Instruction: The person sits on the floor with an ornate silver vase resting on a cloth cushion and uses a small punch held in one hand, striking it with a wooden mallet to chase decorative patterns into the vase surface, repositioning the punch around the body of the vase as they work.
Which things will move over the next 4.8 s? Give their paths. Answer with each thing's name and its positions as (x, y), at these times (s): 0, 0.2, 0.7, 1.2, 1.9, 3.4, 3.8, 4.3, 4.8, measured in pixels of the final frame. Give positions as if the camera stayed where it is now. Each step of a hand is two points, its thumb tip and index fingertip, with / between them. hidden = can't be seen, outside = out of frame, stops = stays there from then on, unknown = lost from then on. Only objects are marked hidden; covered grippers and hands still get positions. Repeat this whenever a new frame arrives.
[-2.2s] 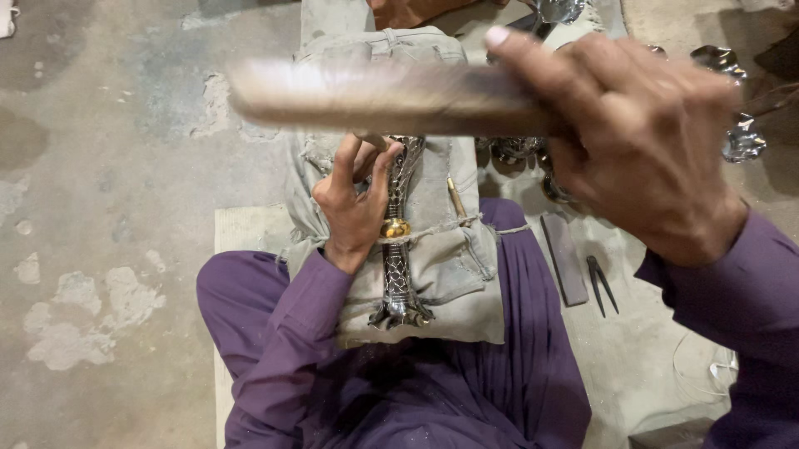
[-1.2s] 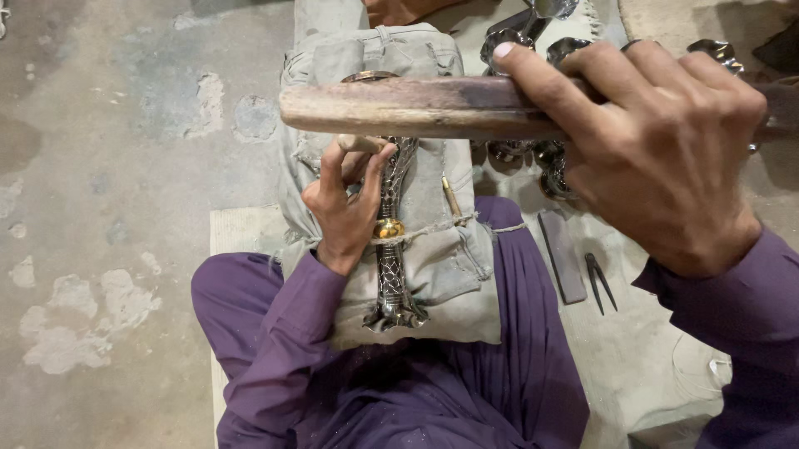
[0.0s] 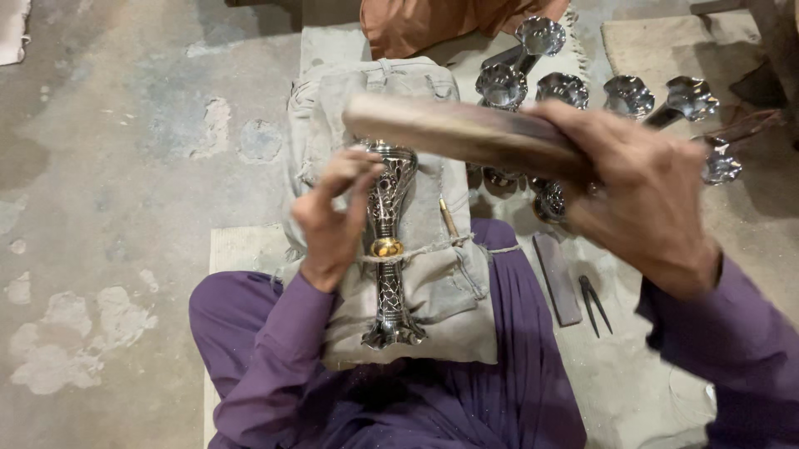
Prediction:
flat wooden mallet stick: (512, 141) (642, 148) (494, 121) (503, 73) (476, 108) (482, 120) (481, 132) (496, 128) (492, 135)
small metal chasing punch: (365, 160) (340, 151) (391, 158) (400, 155) (400, 157) (403, 157) stops
left hand: (377, 170)/(367, 161) (360, 170)/(317, 128) (392, 178)/(383, 139) (394, 180)/(388, 141) (398, 180)/(389, 138) (398, 182)/(392, 138) (400, 183)/(394, 142) stops
right hand: (550, 156)/(542, 118) (522, 261)/(528, 227) (522, 196)/(531, 138) (552, 139)/(539, 64) (536, 131)/(498, 81) (531, 126)/(511, 76) (534, 139)/(512, 88) (542, 141)/(520, 91) (543, 136)/(521, 88)

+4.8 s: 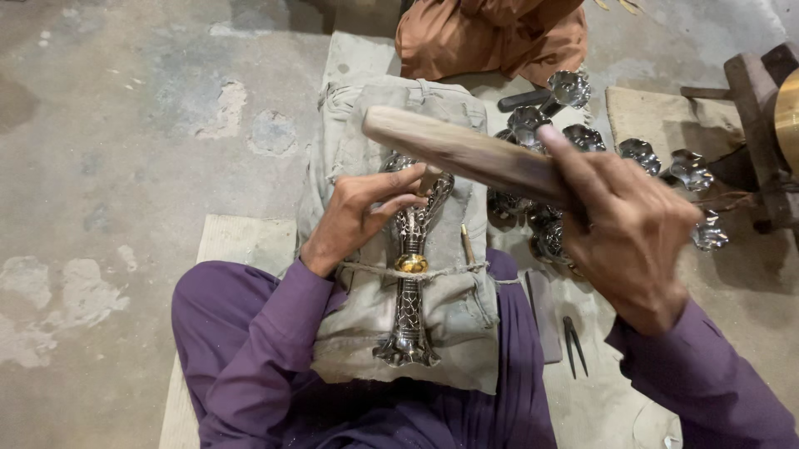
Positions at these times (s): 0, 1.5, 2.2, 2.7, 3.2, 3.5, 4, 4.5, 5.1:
flat wooden mallet stick: (518, 171) (513, 129) (554, 162) (512, 119) (534, 123) (552, 150) (561, 157) (555, 154) (539, 166)
small metal chasing punch: (427, 181) (415, 165) (407, 165) (403, 166) (403, 163) (403, 160) (405, 162) stops
left hand: (416, 201)/(424, 162) (413, 191)/(414, 145) (408, 186)/(404, 143) stops
right hand: (565, 181)/(556, 134) (555, 163)/(546, 108) (563, 164)/(534, 122) (556, 148)/(545, 83) (573, 154)/(569, 99) (577, 161)/(562, 112) (579, 168)/(568, 116) (576, 169)/(569, 116) (570, 173)/(548, 127)

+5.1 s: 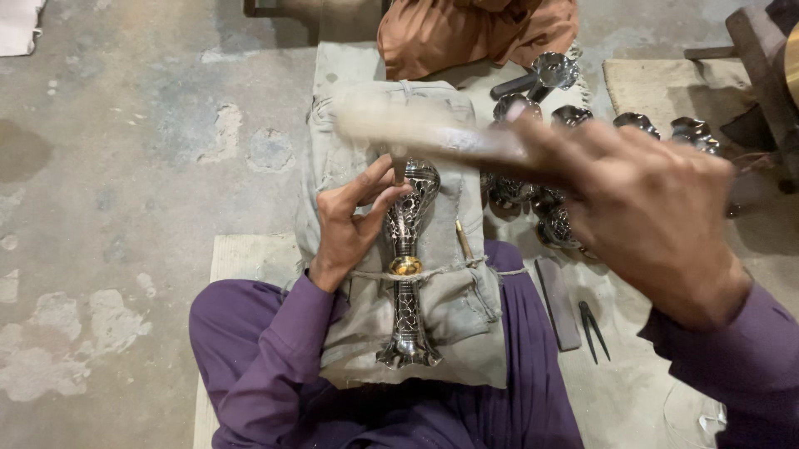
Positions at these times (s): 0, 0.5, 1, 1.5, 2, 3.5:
flat wooden mallet stick: (524, 155) (520, 159) (448, 299) (419, 358) (589, 293) (529, 234)
small metal chasing punch: (399, 168) (395, 172) (295, 155) (347, 146) (435, 187) (440, 200)
left hand: (398, 190)/(391, 150) (392, 191)/(387, 154) (328, 182)/(293, 145) (358, 183)/(346, 133) (413, 207)/(438, 173) (412, 216)/(442, 189)
right hand: (557, 158)/(527, 115) (528, 166)/(511, 115) (472, 334)/(455, 297) (446, 365)/(436, 334) (481, 313)/(505, 298) (543, 275)/(564, 243)

